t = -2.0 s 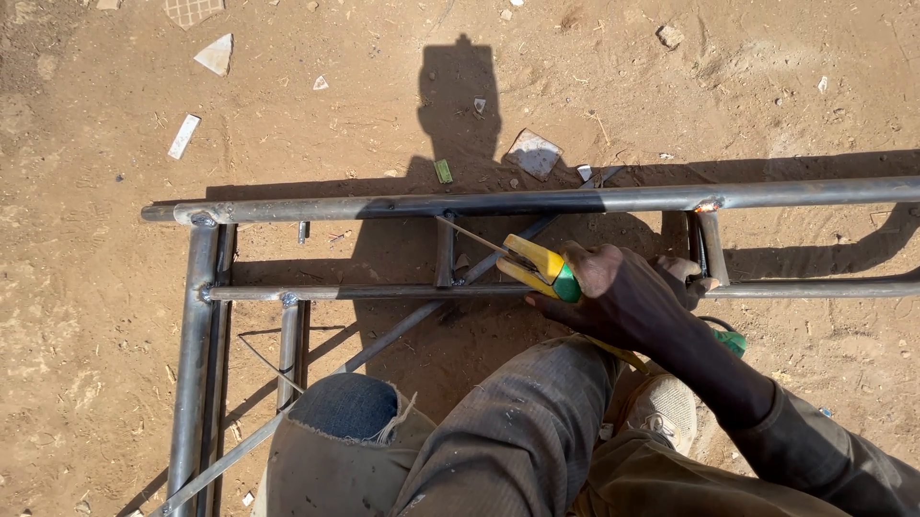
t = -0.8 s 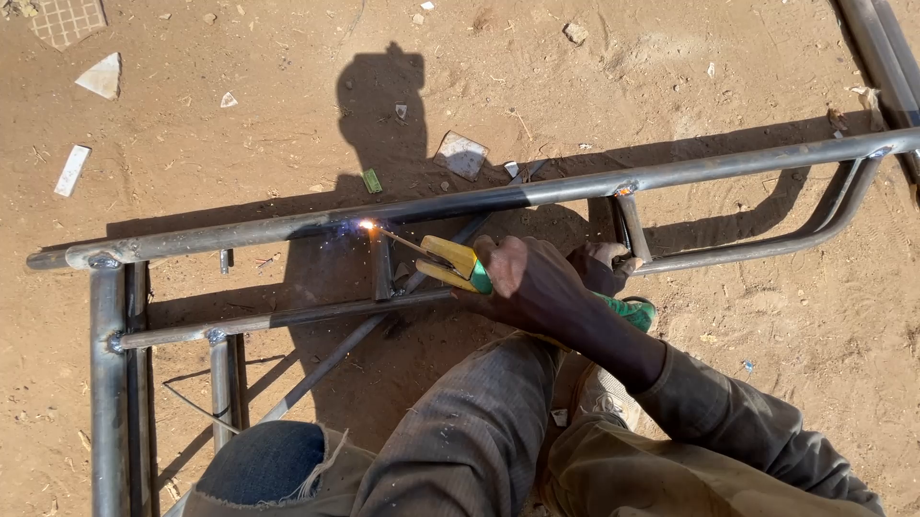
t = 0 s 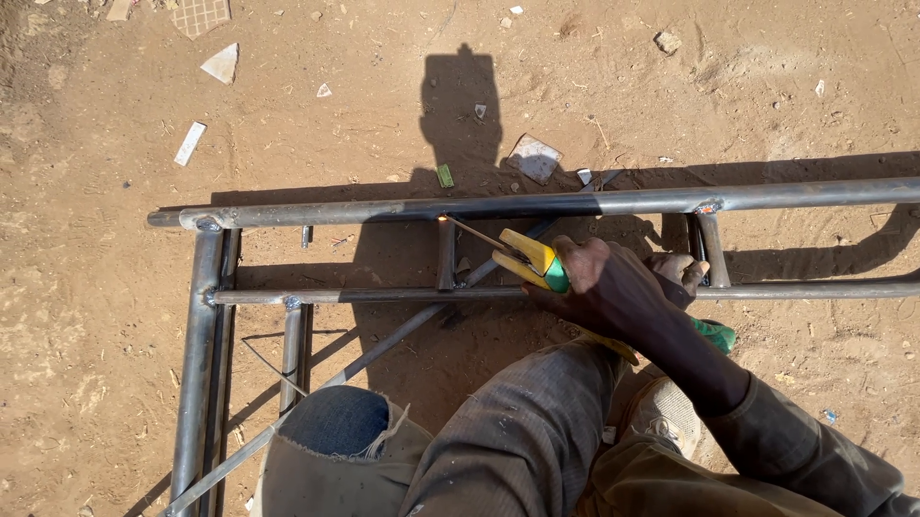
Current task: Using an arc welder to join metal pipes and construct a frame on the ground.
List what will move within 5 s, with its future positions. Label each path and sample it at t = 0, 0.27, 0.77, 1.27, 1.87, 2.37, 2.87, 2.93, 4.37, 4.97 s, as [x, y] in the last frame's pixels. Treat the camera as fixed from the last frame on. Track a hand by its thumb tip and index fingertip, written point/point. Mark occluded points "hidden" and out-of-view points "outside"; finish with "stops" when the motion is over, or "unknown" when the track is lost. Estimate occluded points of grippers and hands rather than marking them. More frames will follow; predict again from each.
yellow and green electrode holder with welding rod: [540, 264] [539, 264] [566, 246] [546, 277] [532, 289] [537, 290] [536, 294] [535, 295] [523, 292] [515, 291]
left hand: [700, 269]/[693, 264] [690, 273]/[687, 274] [556, 312]/[564, 298] [445, 279]/[434, 279] [441, 276]/[421, 278] [444, 276]/[421, 296] [448, 288]/[424, 286] [449, 287]/[422, 282] [444, 285]/[415, 281] [445, 280]/[415, 281]
right hand: [525, 292]/[558, 268] [527, 294]/[559, 267] [540, 269]/[571, 250] [522, 301]/[562, 285] [519, 318]/[553, 296] [519, 312]/[553, 292] [516, 320]/[551, 297] [517, 319]/[552, 298] [504, 316]/[536, 293] [496, 314]/[530, 292]

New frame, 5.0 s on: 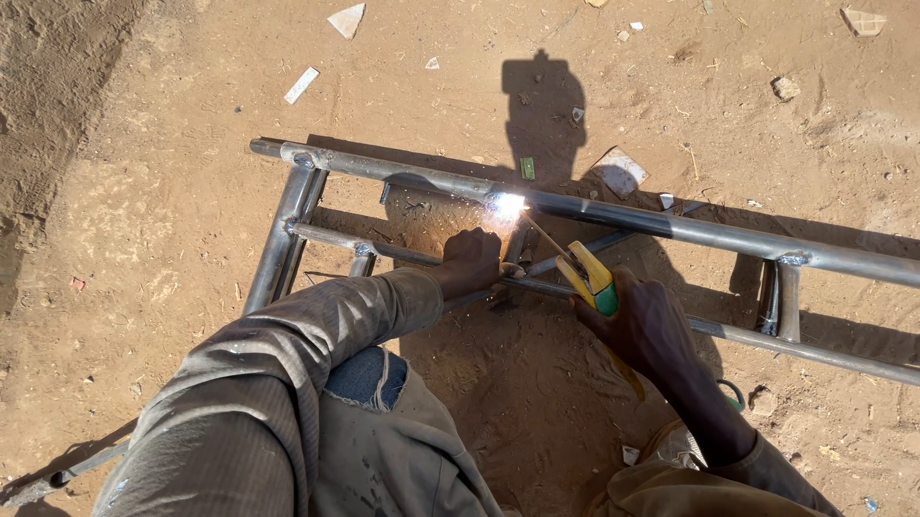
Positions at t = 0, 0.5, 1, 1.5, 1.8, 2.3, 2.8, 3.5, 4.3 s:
yellow and green electrode holder with welding rod: [597, 284] [602, 285] [615, 285] [616, 290] [615, 290] [611, 289] stops
right hand: [574, 301]/[609, 290] [580, 296]/[614, 291] [587, 296]/[621, 292] [591, 302]/[625, 294] [591, 303]/[626, 297] [585, 302]/[622, 294] [586, 304]/[621, 295] [579, 300]/[615, 294] [594, 307]/[625, 287]

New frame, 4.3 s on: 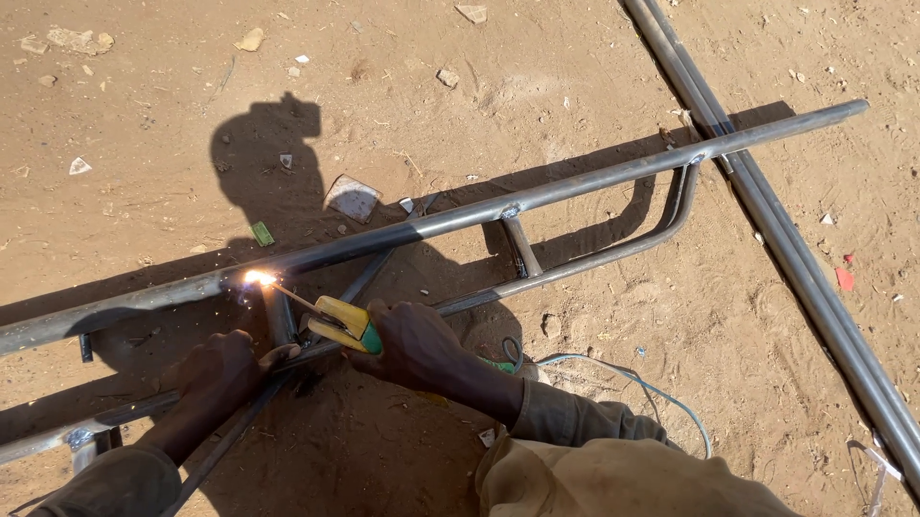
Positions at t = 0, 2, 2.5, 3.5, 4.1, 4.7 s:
yellow and green electrode holder with welding rod: [354, 329] [705, 215] [702, 215] [715, 213] stops
left hand: [293, 349]/[242, 360] [525, 306]/[508, 295] [506, 317]/[499, 299] [610, 275]/[617, 251] [604, 274]/[616, 254] [604, 272]/[619, 247]
right hand: [346, 361]/[373, 321] [691, 212]/[712, 227] [689, 216]/[709, 228] [694, 212]/[716, 233] [692, 209]/[711, 229] [699, 208]/[715, 232]

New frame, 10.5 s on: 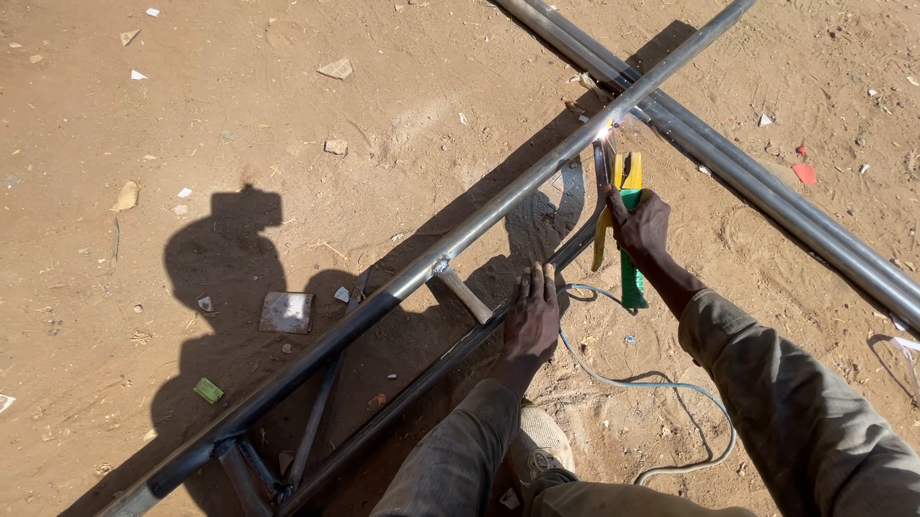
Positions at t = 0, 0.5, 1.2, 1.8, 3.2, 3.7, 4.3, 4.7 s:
yellow and green electrode holder with welding rod: [628, 195] [629, 192] [628, 192] [633, 184] [634, 177] [632, 182] [633, 180] [639, 171]
left hand: [544, 305]/[546, 266] [546, 306]/[546, 268] [545, 305]/[546, 267] [545, 304]/[545, 266] [541, 324]/[542, 270] [546, 294]/[547, 263] [543, 319]/[543, 267] [545, 334]/[544, 268]
right hand: [609, 187]/[627, 213] [611, 183]/[628, 210] [610, 186]/[628, 212] [617, 170]/[621, 203] [620, 164]/[623, 195] [618, 170]/[622, 202] [617, 166]/[621, 199] [626, 157]/[625, 190]

